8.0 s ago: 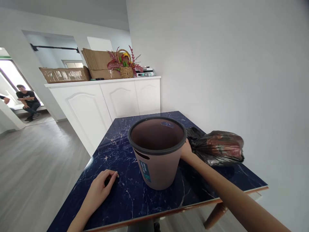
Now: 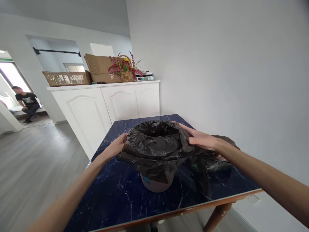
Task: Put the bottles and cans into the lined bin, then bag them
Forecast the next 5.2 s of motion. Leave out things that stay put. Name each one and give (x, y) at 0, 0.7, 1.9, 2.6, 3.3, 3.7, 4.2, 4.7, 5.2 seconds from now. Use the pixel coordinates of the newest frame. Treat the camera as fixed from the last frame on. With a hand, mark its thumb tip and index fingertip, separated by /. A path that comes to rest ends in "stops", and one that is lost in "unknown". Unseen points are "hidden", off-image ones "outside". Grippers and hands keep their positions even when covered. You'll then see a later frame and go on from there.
pink waste bin with dark rim: (156, 179) (156, 185) (154, 172) (155, 160) (188, 137) stops
black plastic bin liner: (156, 145) (157, 153) (155, 145) (154, 139) (189, 121) (192, 120) stops
left hand: (136, 137)/(133, 132) (140, 181)/(129, 145) (121, 163)/(121, 155) (120, 163)/(121, 157) (120, 163)/(121, 157) (120, 164)/(122, 157) (121, 163)/(122, 155) (125, 153)/(124, 147) (124, 154)/(124, 148)
right hand: (183, 142)/(172, 124) (181, 156)/(174, 130) (162, 161)/(174, 126) (153, 139)/(153, 135) (183, 118)/(186, 113) (160, 169)/(155, 155) (155, 171)/(154, 160) (148, 153)/(150, 148) (149, 154)/(150, 148)

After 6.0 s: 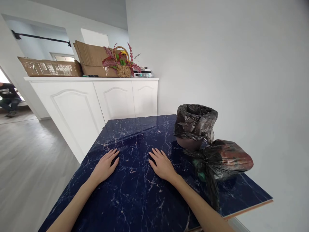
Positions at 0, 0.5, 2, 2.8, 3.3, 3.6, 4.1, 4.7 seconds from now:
black trash bag filled with bottles and cans: (223, 160) (223, 160) (223, 160) (223, 160) (221, 157) (203, 160) (150, 151) (146, 151)
left hand: (119, 159)/(119, 151) (119, 159)/(120, 151) (120, 159)/(121, 151) (120, 161)/(121, 153) (120, 162)/(121, 154) (120, 162)/(121, 154) (120, 162)/(122, 159) (133, 167)/(134, 162)
right hand: (149, 160)/(149, 152) (149, 160)/(149, 152) (149, 159)/(148, 152) (164, 180)/(158, 167) (201, 172)/(199, 166) (184, 187)/(180, 183) (144, 175)/(138, 172) (146, 170)/(140, 161)

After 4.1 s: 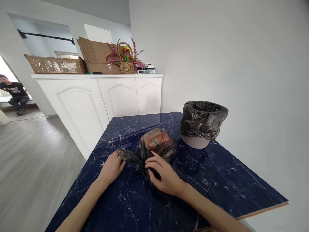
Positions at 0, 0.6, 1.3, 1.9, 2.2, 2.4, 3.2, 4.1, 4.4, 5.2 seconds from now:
black trash bag filled with bottles and cans: (156, 148) (152, 148) (152, 149) (150, 150) (152, 149) (152, 149) (150, 150) (150, 154) (150, 157) (150, 153)
left hand: (126, 158)/(127, 155) (140, 164)/(140, 159) (142, 166)/(142, 159) (131, 156)/(130, 154) (136, 161)/(135, 158) (132, 156)/(131, 158) (123, 149)/(127, 151) (129, 159)/(134, 152) (133, 160)/(134, 161) (137, 168)/(142, 172)
right hand: (151, 172)/(145, 169) (153, 167)/(147, 158) (155, 162)/(154, 163) (159, 159)/(158, 158) (157, 166)/(152, 158) (160, 164)/(158, 164) (159, 161)/(154, 157) (165, 163)/(161, 165) (164, 164)/(158, 160) (154, 168)/(148, 160)

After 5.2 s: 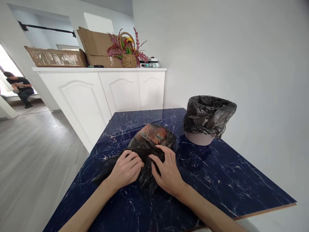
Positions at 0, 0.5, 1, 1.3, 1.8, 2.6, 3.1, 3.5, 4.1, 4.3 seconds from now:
clear plastic bottle with teal cap: hidden hidden hidden (148, 164) (147, 164) (140, 160) (141, 160) (134, 162) (89, 146) (91, 145)
left hand: (138, 164)/(143, 168) (132, 152)/(136, 142) (139, 160)/(144, 160) (142, 164)/(143, 173) (148, 166)/(141, 165) (142, 158)/(138, 156) (143, 162)/(139, 159) (120, 159)/(118, 149) (80, 126)/(76, 126) (83, 126)/(79, 126)
right hand: (155, 164)/(148, 156) (162, 160)/(157, 149) (166, 165)/(163, 153) (164, 164)/(162, 153) (163, 163)/(160, 154) (163, 159)/(162, 152) (167, 157)/(167, 151) stops

